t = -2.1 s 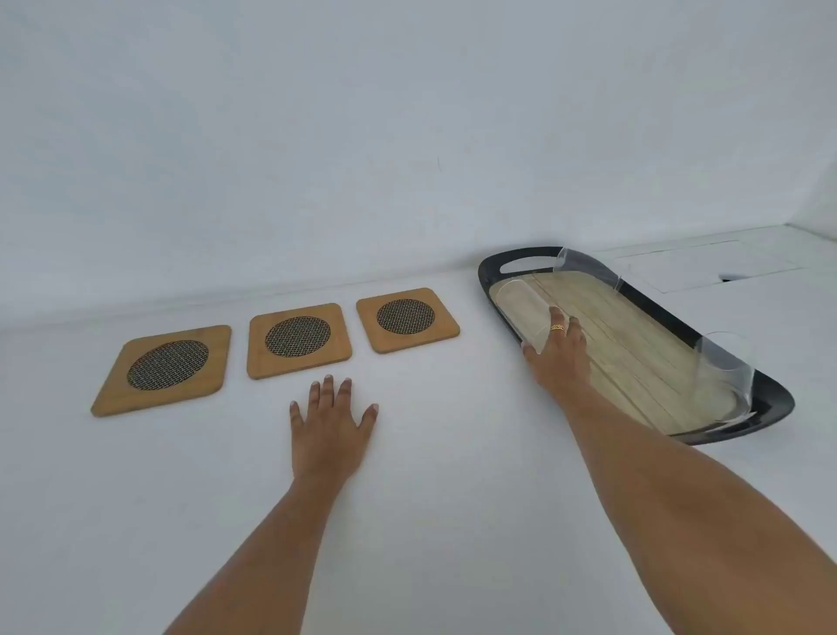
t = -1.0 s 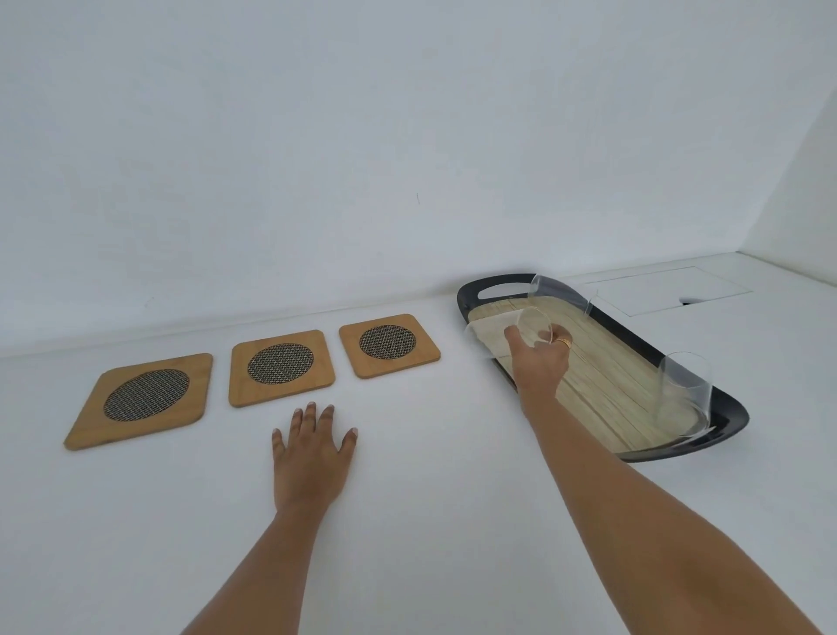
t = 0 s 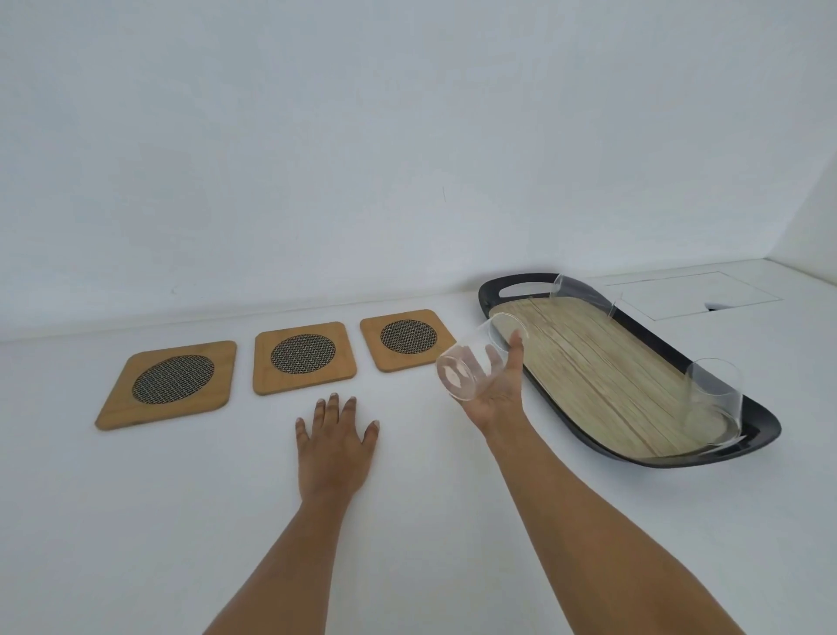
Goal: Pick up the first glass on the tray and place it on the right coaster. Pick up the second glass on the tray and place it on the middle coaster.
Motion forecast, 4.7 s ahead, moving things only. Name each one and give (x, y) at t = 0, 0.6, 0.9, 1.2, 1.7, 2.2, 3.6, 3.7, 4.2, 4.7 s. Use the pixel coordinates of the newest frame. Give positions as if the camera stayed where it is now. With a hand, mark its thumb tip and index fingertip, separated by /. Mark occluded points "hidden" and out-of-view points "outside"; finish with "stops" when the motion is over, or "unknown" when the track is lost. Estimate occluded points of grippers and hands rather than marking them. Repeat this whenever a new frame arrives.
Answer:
clear drinking glass: (481, 356) (454, 346) (426, 321) (420, 318) (407, 311) (408, 310) stops
left hand: (371, 418)/(347, 390) (370, 417)/(347, 390) (371, 417)/(348, 391) (373, 417)/(349, 390) (373, 417)/(348, 390) (372, 416)/(349, 389) (382, 420)/(357, 392) (381, 417)/(356, 389) (375, 425)/(354, 396) (450, 446)/(436, 410)
right hand: (507, 328)/(480, 341) (450, 329)/(437, 340) (415, 342)/(455, 320) (414, 319)/(440, 284) (394, 309)/(412, 266) (398, 299)/(413, 266) (400, 298)/(430, 258) (405, 304)/(433, 268) (416, 411)/(430, 383) (601, 386)/(630, 362)

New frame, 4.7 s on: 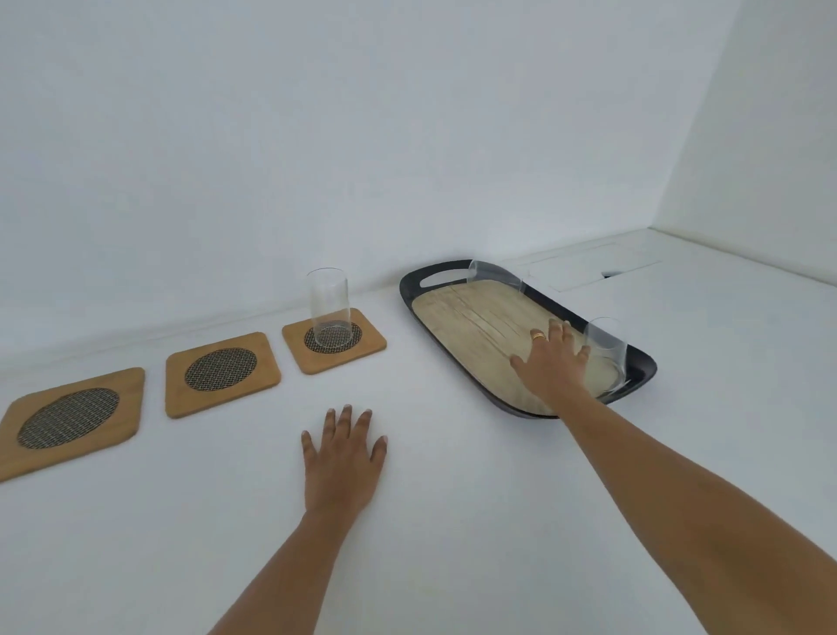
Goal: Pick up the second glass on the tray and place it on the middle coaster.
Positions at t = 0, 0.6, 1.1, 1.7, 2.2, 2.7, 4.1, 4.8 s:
clear drinking glass: (605, 354) (595, 354) (566, 367) (559, 369) (536, 363) (503, 347) (304, 347) (256, 345)
left hand: (379, 434)/(363, 402) (379, 436)/(364, 403) (379, 435)/(364, 402) (378, 436)/(363, 403) (378, 434)/(364, 402) (377, 435)/(363, 404) (217, 473)/(191, 447) (172, 449)/(137, 433)
right hand: (512, 355)/(534, 331) (549, 348)/(568, 329) (540, 350)/(566, 337) (526, 361)/(547, 319) (512, 363)/(535, 309) (474, 332)/(510, 305) (279, 318)/(282, 337) (234, 355)/(248, 294)

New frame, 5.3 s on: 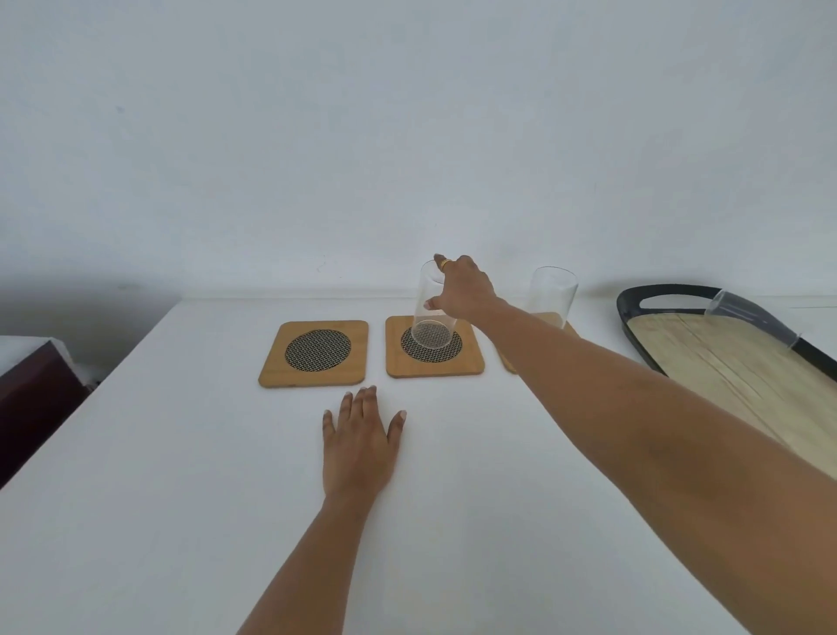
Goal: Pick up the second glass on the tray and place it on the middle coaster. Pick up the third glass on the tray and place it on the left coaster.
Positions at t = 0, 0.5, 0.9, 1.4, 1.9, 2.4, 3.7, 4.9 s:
clear drinking glass: (752, 318) (752, 318) (752, 318) (752, 318) (752, 318) (752, 318) (752, 318) (708, 353)
left hand: (398, 408)/(367, 382) (399, 407)/(367, 381) (399, 408)/(367, 380) (398, 412)/(371, 386) (398, 414)/(372, 386) (436, 438)/(412, 405) (584, 410)/(559, 378) (584, 410)/(559, 378)
right hand: (424, 302)/(439, 253) (424, 303)/(439, 262) (422, 303)/(437, 261) (415, 309)/(438, 256) (436, 416)/(442, 387) (484, 439)/(488, 404) (757, 344)/(788, 305) (717, 389)/(749, 347)

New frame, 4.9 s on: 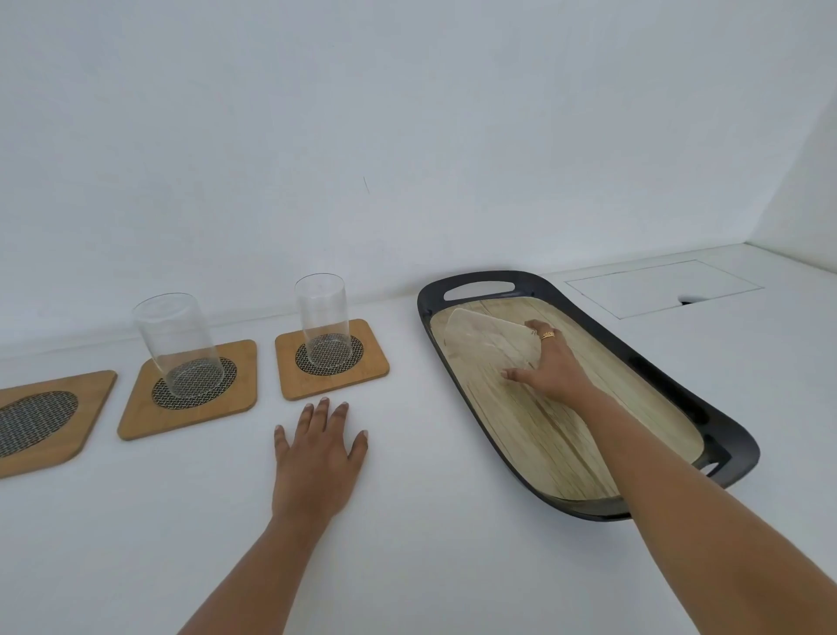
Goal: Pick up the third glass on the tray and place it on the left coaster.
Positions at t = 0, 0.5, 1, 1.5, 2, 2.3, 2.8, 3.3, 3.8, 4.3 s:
clear drinking glass: (494, 338) (491, 344) (522, 342) (536, 352) (488, 373) (369, 410) (199, 461) (42, 418) outside outside
left hand: (360, 428)/(340, 395) (359, 431)/(339, 399) (349, 454)/(333, 417) (334, 483)/(321, 439) (291, 527)/(276, 478) (264, 557)/(252, 498) (63, 604)/(54, 547) outside outside outside
right hand: (498, 373)/(524, 326) (493, 376)/(525, 334) (514, 322)/(546, 306) (609, 318)/(550, 332) (516, 342)/(465, 356) (340, 396)/(343, 406) (149, 499)/(222, 419) outside/(39, 365) outside outside

